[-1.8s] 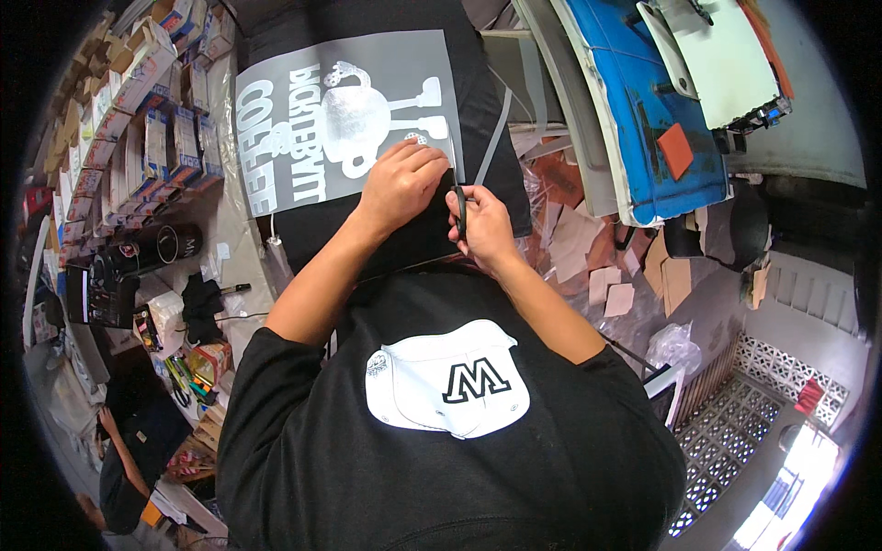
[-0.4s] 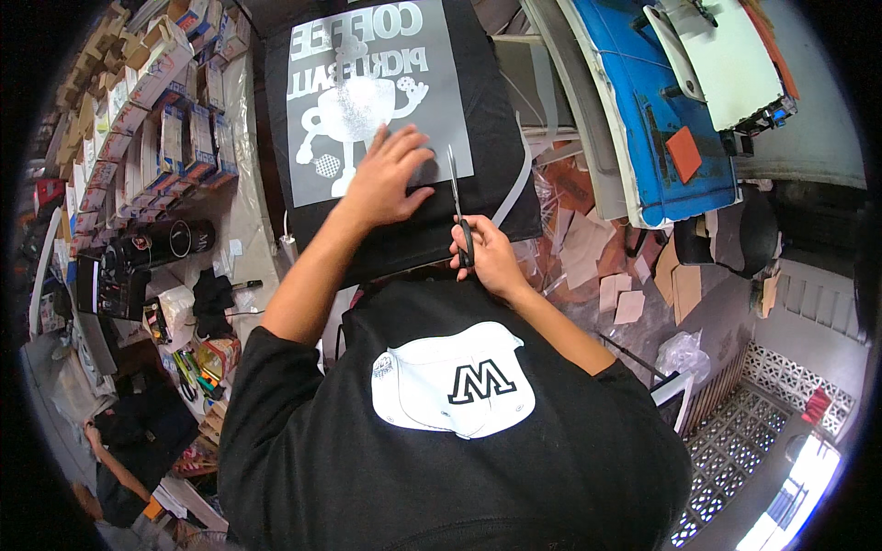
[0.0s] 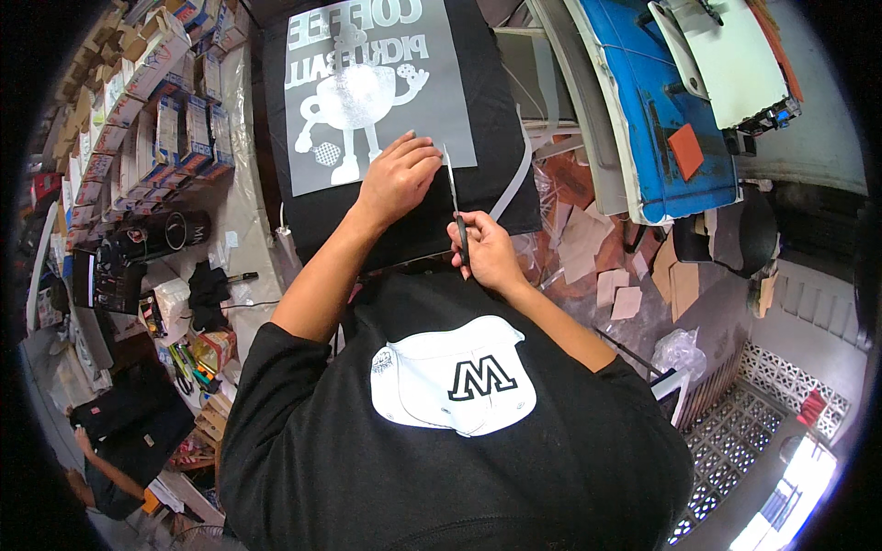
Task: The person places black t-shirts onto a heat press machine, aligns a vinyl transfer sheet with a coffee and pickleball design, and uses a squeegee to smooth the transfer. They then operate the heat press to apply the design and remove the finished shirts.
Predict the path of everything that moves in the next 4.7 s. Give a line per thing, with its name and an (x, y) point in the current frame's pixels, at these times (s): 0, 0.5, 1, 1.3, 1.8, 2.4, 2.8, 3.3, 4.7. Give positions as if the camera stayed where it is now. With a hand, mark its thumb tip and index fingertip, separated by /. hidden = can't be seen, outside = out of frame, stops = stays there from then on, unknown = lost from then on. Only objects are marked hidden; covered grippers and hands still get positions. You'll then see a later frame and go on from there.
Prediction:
black-handled scissors: (458, 216) (459, 180) (460, 153) (461, 133) (461, 110) (458, 85) (552, 96) hidden hidden
coffee and pickleball transfer sheet: (375, 90) (378, 104) (372, 113) (367, 123) (363, 136) (359, 151) (358, 100) (375, 96) (385, 101)
clear film strip: hidden (458, 115) (458, 115) (458, 115) (458, 115) (458, 115) (541, 54) hidden hidden
left hand: (433, 168)/(437, 161) (437, 183)/(442, 175) (434, 197)/(438, 190) (431, 209)/(434, 203) (426, 231)/(432, 223) (425, 253)/(428, 248) (277, 191)/(277, 182) (308, 200)/(306, 196) (347, 199)/(338, 170)
right hand: (448, 222)/(451, 222) (449, 182)/(449, 184) (458, 163)/(453, 161) (455, 138)/(454, 143) (454, 113)/(454, 122) (447, 86)/(452, 97) (539, 98)/(556, 93) unknown

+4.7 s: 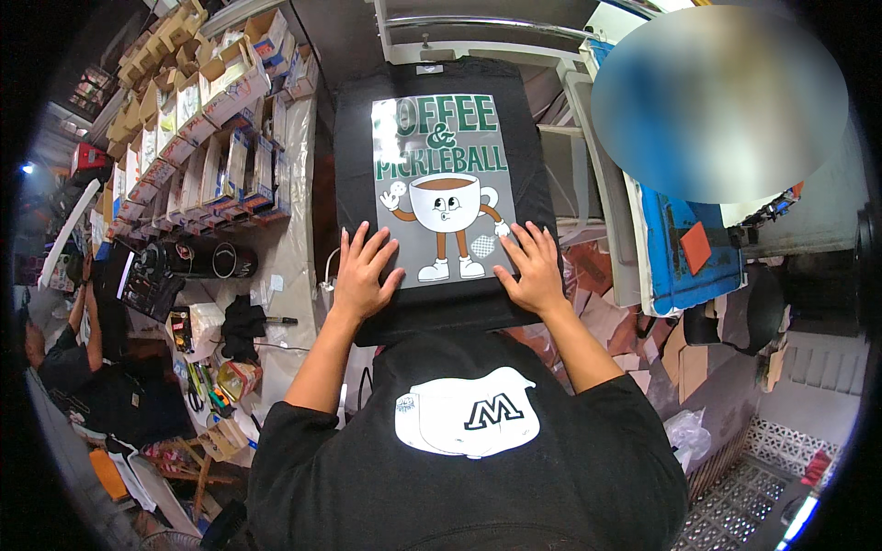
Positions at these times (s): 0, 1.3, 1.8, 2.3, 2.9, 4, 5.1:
left hand: (399, 272)/(395, 244) (397, 275)/(398, 258) (406, 299)/(409, 288) (395, 273)/(392, 248) (395, 274)/(393, 249) (396, 274)/(393, 249) (363, 194)/(357, 190)
right hand: (500, 269)/(507, 239) (509, 261)/(511, 236) (510, 262)/(512, 237) (510, 264)/(513, 237) (511, 264)/(513, 238) (512, 264)/(514, 238) (541, 173)/(545, 178)

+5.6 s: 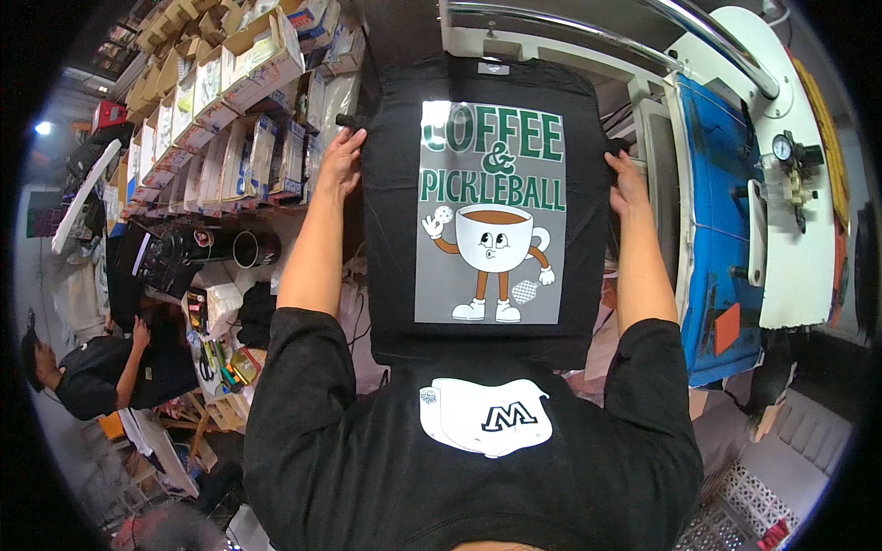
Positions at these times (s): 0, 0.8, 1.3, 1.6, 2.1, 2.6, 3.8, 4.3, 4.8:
blue heat press head: (737, 227) (737, 227) (737, 227) (737, 227) (737, 227) (737, 227) (641, 238) (527, 220) (501, 220)
left hand: (361, 129)/(363, 125) (358, 154)/(353, 138) (356, 184)/(359, 152) (356, 188)/(358, 163) (423, 275)/(427, 251) (422, 275)/(425, 252) (425, 236)/(419, 223) (331, 327)/(330, 321) (423, 459)/(421, 457)
right hand: (605, 154)/(611, 147) (606, 175)/(613, 152) (614, 202)/(621, 172) (618, 199)/(624, 187) (547, 304)/(557, 282) (655, 298)/(669, 287) (665, 329)/(719, 328) (522, 325)/(631, 330) (433, 460)/(423, 462)

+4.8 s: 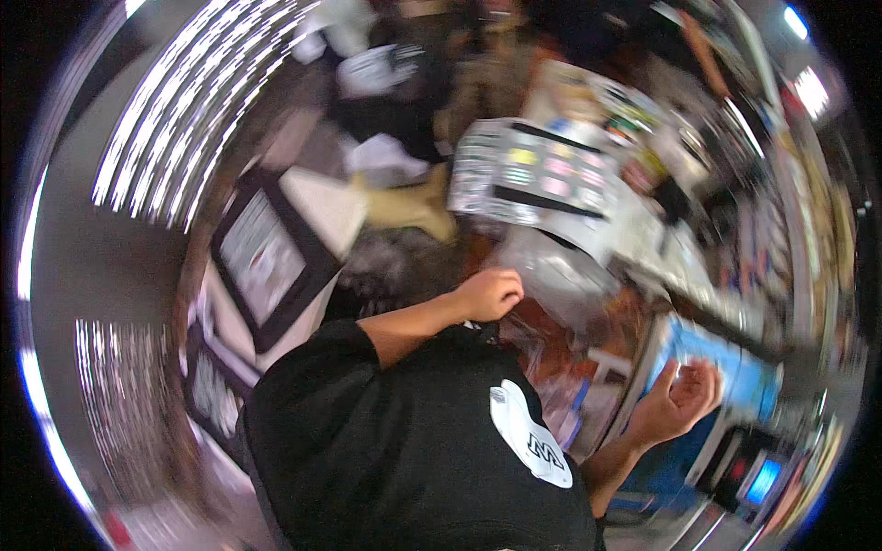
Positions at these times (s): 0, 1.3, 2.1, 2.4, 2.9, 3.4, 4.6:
coffee and pickleball transfer sheet: (262, 255) (243, 265) (337, 111) (426, 169) (528, 299) (559, 239) hidden
black t-shirt: (271, 258) (271, 258) (271, 258) (271, 258) (283, 270) (299, 275) (461, 390)
left hand: (514, 293)/(513, 290) (302, 326)/(271, 335) (262, 296)/(241, 300) (262, 300)/(245, 296) (235, 247)/(227, 248) (262, 305)/(258, 298) (389, 355)/(404, 346)
right hand: (673, 365)/(697, 365) (274, 252)/(272, 246) (374, 61)/(381, 52) (507, 222)/(513, 218) (533, 399)/(534, 396) (557, 280)/(562, 280) (493, 433)/(496, 415)

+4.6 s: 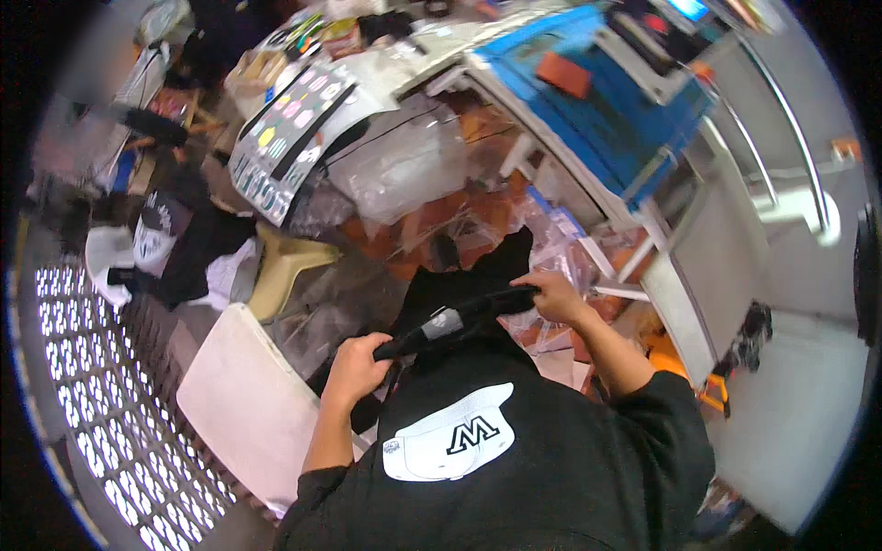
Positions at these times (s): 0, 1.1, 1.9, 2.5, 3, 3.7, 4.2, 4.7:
black t-shirt: (462, 306) (726, 295) (764, 319) (765, 315) (770, 316) (756, 283) (686, 262) (718, 264)
left hand: (388, 363)/(387, 342) (749, 187)/(747, 178) (761, 187)/(771, 184) (767, 175)/(775, 169) (769, 172)/(778, 169) (754, 157)/(747, 147) (704, 133)/(697, 131) (711, 181)/(716, 161)
right hand: (533, 296)/(514, 283) (768, 343)/(773, 338) (796, 373)/(787, 375) (799, 371)/(803, 367) (791, 379)/(800, 377) (807, 331)/(801, 333) (766, 259)/(762, 260) (754, 282)/(763, 283)

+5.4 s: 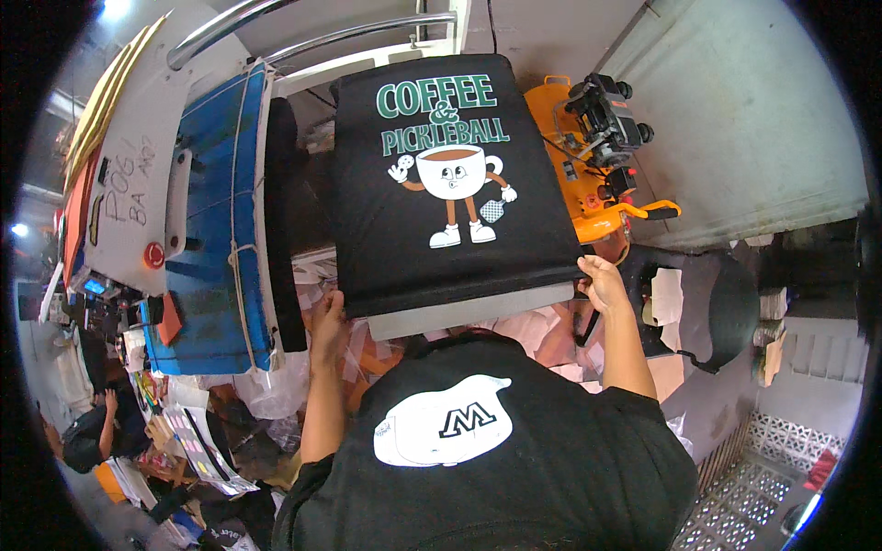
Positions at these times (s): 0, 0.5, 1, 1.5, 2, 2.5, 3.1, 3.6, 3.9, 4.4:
coffee and pickleball transfer sheet: hidden hidden hidden (172, 292) (172, 292) (172, 292) (188, 275) (264, 466) (314, 530) outside
black t-shirt: (284, 220) (284, 220) (284, 220) (284, 220) (284, 220) (284, 220) (245, 242) (192, 422) outside (382, 550)
black t-shirt: (452, 186) (448, 216) (448, 216) (448, 216) hidden hidden hidden hidden hidden hidden
blue heat press head: (186, 220) (186, 220) (189, 226) (275, 236) (405, 145) (431, 154) (388, 182) hidden hidden hidden
left hand: (338, 292)/(344, 289) (218, 324)/(212, 316) (166, 269)/(149, 279) (280, 290)/(241, 275) (191, 345)/(188, 342) (175, 316)/(180, 316) (162, 349)/(171, 348) outside outside outside
right hand: (581, 257)/(578, 259) (509, 282)/(523, 258) (490, 334)/(493, 322) (443, 304)/(439, 290) (483, 153)/(571, 139) (562, 124)/(613, 123) (306, 298)/(321, 303) (114, 468)/(104, 452) outside (314, 531)/(312, 526)

